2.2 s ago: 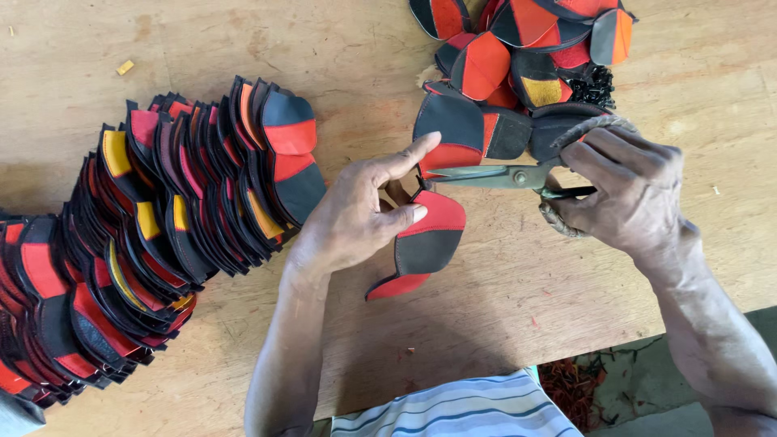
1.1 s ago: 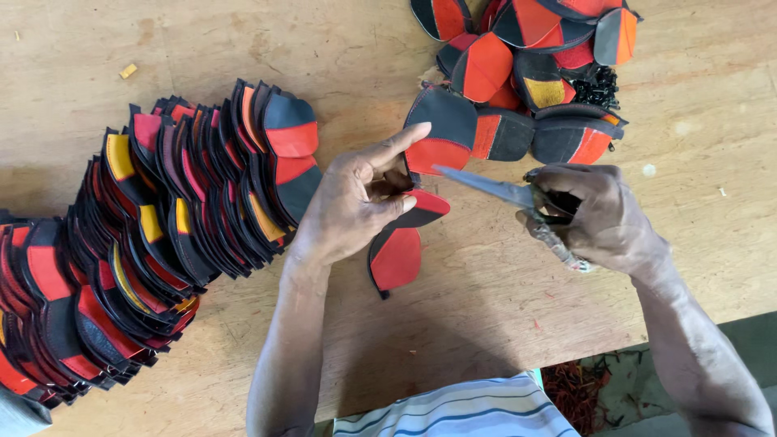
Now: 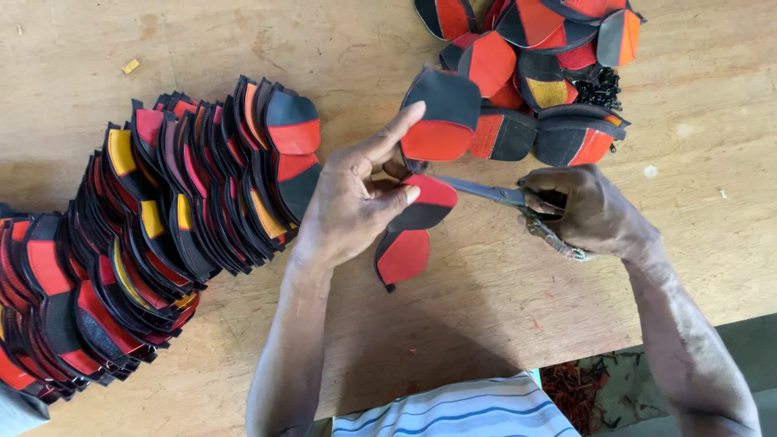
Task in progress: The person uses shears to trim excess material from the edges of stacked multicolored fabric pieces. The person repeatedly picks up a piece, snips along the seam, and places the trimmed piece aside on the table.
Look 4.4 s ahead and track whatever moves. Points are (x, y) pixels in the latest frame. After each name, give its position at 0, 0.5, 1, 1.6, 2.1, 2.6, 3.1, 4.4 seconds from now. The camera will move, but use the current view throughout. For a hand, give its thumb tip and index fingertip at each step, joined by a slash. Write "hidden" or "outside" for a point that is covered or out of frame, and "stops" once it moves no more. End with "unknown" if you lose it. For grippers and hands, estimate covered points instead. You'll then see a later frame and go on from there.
metal shears with wrapped handles: (516, 198) (510, 198) (535, 210) (518, 217) (553, 196) (511, 201) (505, 196) (517, 202)
crimson and black two-panel fabric piece: (410, 227) (416, 235) (333, 242) (286, 147) stops
black and red two-panel fabric piece: (442, 107) (460, 117) (438, 160) (438, 160) (392, 242) (413, 245) (411, 249) (402, 268)
orange-red two-panel fabric piece with black band: (486, 61) (486, 61) (486, 61) (477, 60) (467, 115) (464, 121) (463, 125) (464, 138)
chain of linked multicolored fabric pieces: (544, 63) (544, 63) (544, 63) (544, 63) (537, 65) (536, 72) (532, 76) (532, 79)
left hand: (418, 195)/(418, 104) (431, 204)/(443, 116) (343, 173)/(335, 110) (441, 93)/(426, 77) (406, 200)/(431, 142) (418, 209)/(428, 135) (416, 214)/(432, 136) (415, 231)/(436, 163)
right hand: (524, 221)/(520, 189) (508, 218)/(532, 208) (540, 223)/(562, 220) (529, 227)/(545, 225) (560, 213)/(569, 214) (537, 218)/(546, 189) (538, 218)/(550, 185) (544, 212)/(556, 188)

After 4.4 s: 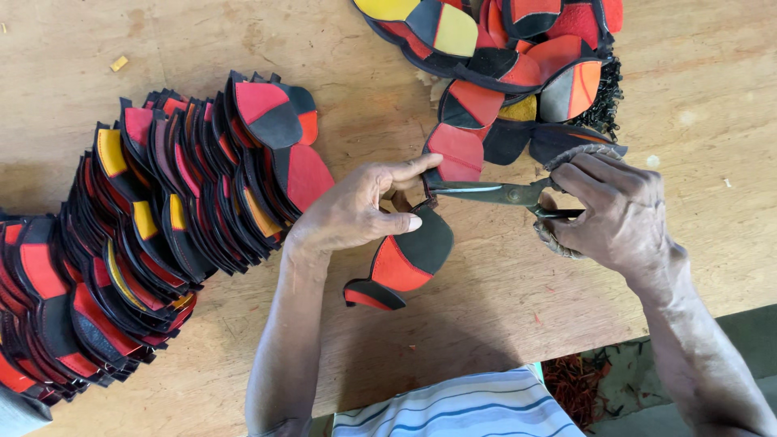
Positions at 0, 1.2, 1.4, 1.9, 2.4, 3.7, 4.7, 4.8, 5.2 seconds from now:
metal shears with wrapped handles: (520, 194) (519, 211) (513, 209) (552, 214) (502, 127) (504, 54) (412, 129) (403, 81) (411, 124)
black and red two-panel fabric piece: (402, 263) (406, 259) (407, 256) (397, 254) (401, 275) (287, 115) stops
orange-red two-panel fabric piece with black band: (463, 131) (464, 129) (464, 129) (450, 127) (460, 146) (414, 207) (385, 225) (385, 230) (397, 215)
chain of linked multicolored fabric pieces: (534, 67) (532, 69) (533, 68) (527, 68) (524, 47) (536, 31) (522, 47) (522, 47) (533, 44)
left hand: (415, 226)/(436, 156) (418, 230)/(440, 146) (419, 229)/(442, 145) (409, 220)/(423, 141) (415, 239)/(425, 158) (425, 192)/(431, 142) (388, 205)/(412, 163) (389, 206)/(414, 165) (382, 213)/(407, 176)
right hand: (548, 204)/(560, 180) (530, 217)/(530, 202) (524, 228)/(527, 202) (547, 237)/(561, 228) (462, 182)/(484, 159) (478, 94)/(524, 41) (422, 137)/(436, 114) (426, 121)/(446, 97) (425, 144)/(438, 107)

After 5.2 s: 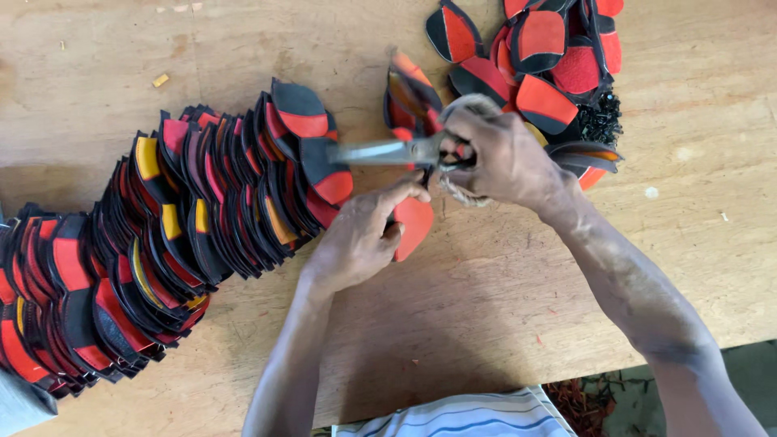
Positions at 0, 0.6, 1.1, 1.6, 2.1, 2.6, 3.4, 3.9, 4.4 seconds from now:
metal shears with wrapped handles: (422, 151) (548, 94) (533, 121) (508, 137) (542, 113) (513, 189) (508, 212) (512, 204) (509, 204)
orange-red two-panel fabric piece with black band: (408, 228) (388, 263) (412, 246) (434, 262) (437, 254) (434, 246) (444, 251) (432, 248) (432, 248)
yellow and black two-panel fabric piece: hidden (421, 126) (422, 120) (456, 141) (466, 128) (451, 129) (465, 136) (451, 136) (451, 135)
left hand: (393, 232)/(417, 198) (384, 223)/(389, 205) (401, 209)/(410, 154) (435, 227)/(432, 144) (447, 228)/(454, 175) (429, 214)/(434, 149) (438, 220)/(449, 156) (418, 211)/(433, 152) (419, 210)/(434, 149)
right hand: (434, 168)/(447, 136) (548, 94)/(541, 101) (509, 164)/(528, 161) (474, 178)/(492, 166) (473, 156)/(512, 141) (523, 200)/(542, 174) (548, 226)/(549, 190) (549, 227)/(556, 190) (545, 221)/(556, 195)

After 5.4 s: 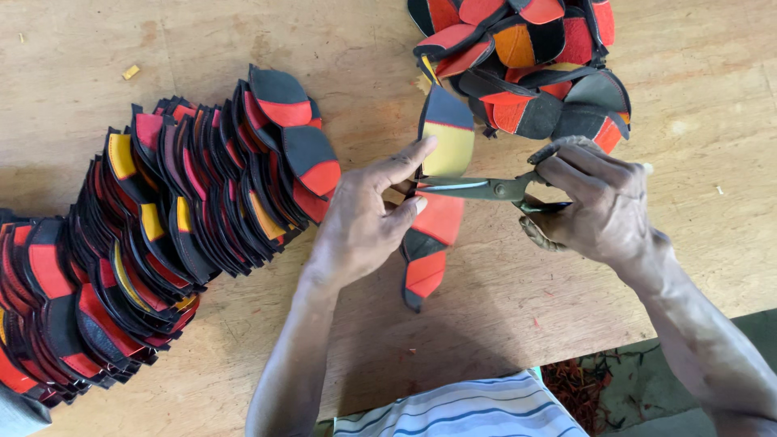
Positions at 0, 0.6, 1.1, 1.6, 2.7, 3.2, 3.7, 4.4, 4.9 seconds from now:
metal shears with wrapped handles: (500, 189) (518, 168) (519, 172) (534, 155) (452, 181) (504, 118) (520, 171) (544, 191) (493, 203)
orange-red two-panel fabric piece with black band: (430, 244) (423, 240) (429, 242) (412, 241) (431, 257) (423, 251) (406, 249) (389, 238) (400, 243)
yellow and black two-panel fabric piece: (446, 124) (444, 124) (455, 129) (417, 129) (443, 113) (451, 139) (442, 135) (421, 123) (437, 130)
left hand: (414, 201)/(429, 134) (415, 203)/(424, 130) (427, 209)/(426, 122) (399, 196)/(379, 123) (421, 226)/(438, 167) (416, 223)/(432, 147) (403, 221)/(416, 145) (388, 211)/(393, 126) (398, 217)/(406, 133)
right hand: (537, 206)/(549, 178) (552, 180)/(568, 159) (541, 188)/(558, 167) (525, 185)/(552, 160) (449, 199)/(455, 167) (486, 143)/(517, 130) (569, 189)/(566, 152) (549, 188)/(566, 190) (499, 226)/(504, 192)

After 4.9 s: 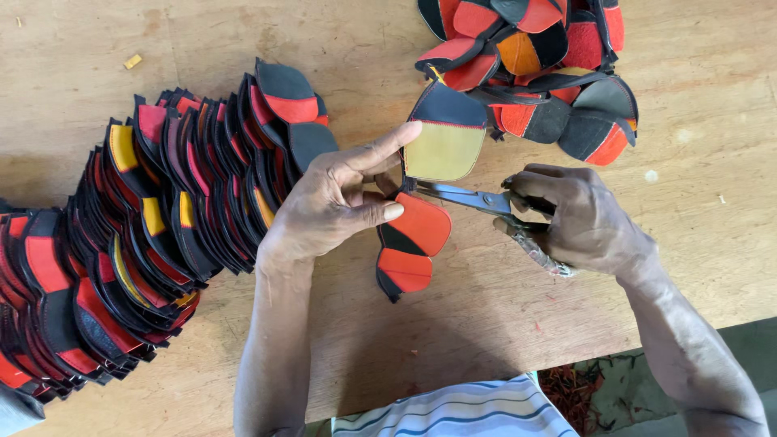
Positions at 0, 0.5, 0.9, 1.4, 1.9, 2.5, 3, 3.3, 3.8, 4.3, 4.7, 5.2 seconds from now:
metal shears with wrapped handles: (498, 203) (502, 205) (555, 142) (502, 164) (517, 160) (457, 204) (456, 229) (475, 229) (490, 192) (481, 188) (483, 185) (510, 157)
orange-red two-panel fabric piece with black band: (410, 243) (407, 244) (431, 284) (288, 122) (282, 147) stops
yellow and black two-panel fabric piece: (444, 127) (445, 121) (470, 154) (440, 183) (447, 183) (410, 226) (409, 239) (420, 226) (410, 222) (422, 222) (424, 224) (399, 224)
chain of linked multicolored fabric pieces: (534, 70) (534, 70) (534, 70) (534, 70) (534, 70) (523, 60) stops
left hand: (403, 215)/(413, 130) (403, 215)/(414, 125) (438, 252)/(460, 165) (259, 64)/(255, 20) (310, 124)/(300, 55) (395, 158)/(379, 127) (391, 142)/(386, 109) (393, 126)/(403, 103) (399, 185)/(403, 97) (406, 189)/(404, 99) (415, 193)/(414, 94) (394, 182)/(399, 96)
right hand: (503, 226)/(509, 192) (515, 216)/(517, 198) (544, 163)/(522, 170) (465, 206)/(486, 198) (475, 203)/(496, 190) (431, 246)/(450, 233) (425, 270)/(446, 253) (444, 270)/(465, 255) (509, 210)/(522, 182) (506, 210)/(518, 180) (501, 201)/(520, 187) (543, 178)/(562, 150)

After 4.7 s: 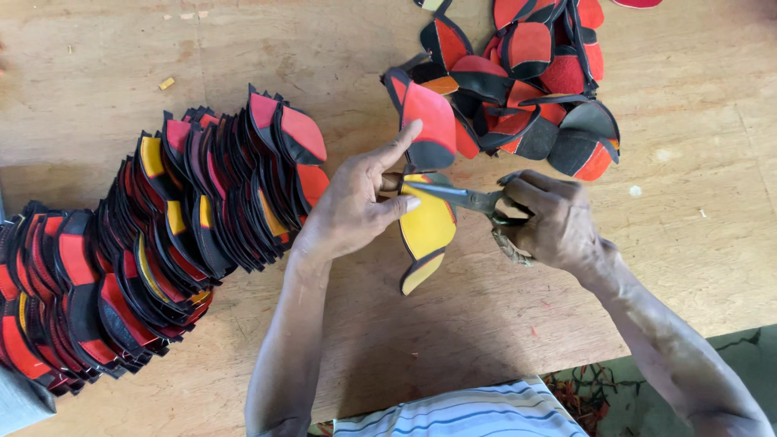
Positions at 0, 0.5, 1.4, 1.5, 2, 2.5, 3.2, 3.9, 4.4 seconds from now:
metal shears with wrapped handles: (480, 202) (502, 175) (489, 176) (495, 175) (502, 201) (496, 202) (497, 205) (506, 215) (507, 217)
yellow and black two-panel fabric piece: (426, 233) (403, 233) (407, 230) (406, 230) (404, 224) (404, 226) (416, 230) (418, 232) (423, 233)
chain of linked multicolored fabric pieces: (516, 89) (511, 88) (508, 87) (507, 88) (500, 92) (500, 96) stops
left hand: (418, 205)/(418, 120) (400, 194)/(404, 121) (408, 191)/(409, 116) (408, 195)/(406, 116) (396, 209)/(413, 116) (396, 207)/(416, 114) (408, 212)/(429, 123) (412, 216)/(433, 127) (414, 218)/(438, 129)
right hand: (497, 216)/(512, 202) (533, 194)/(547, 168) (519, 185)/(538, 173) (527, 188)/(539, 175) (506, 217)/(515, 195) (503, 219)/(520, 203) (501, 220)/(525, 208) (510, 237)/(517, 208) (511, 236)/(518, 210)

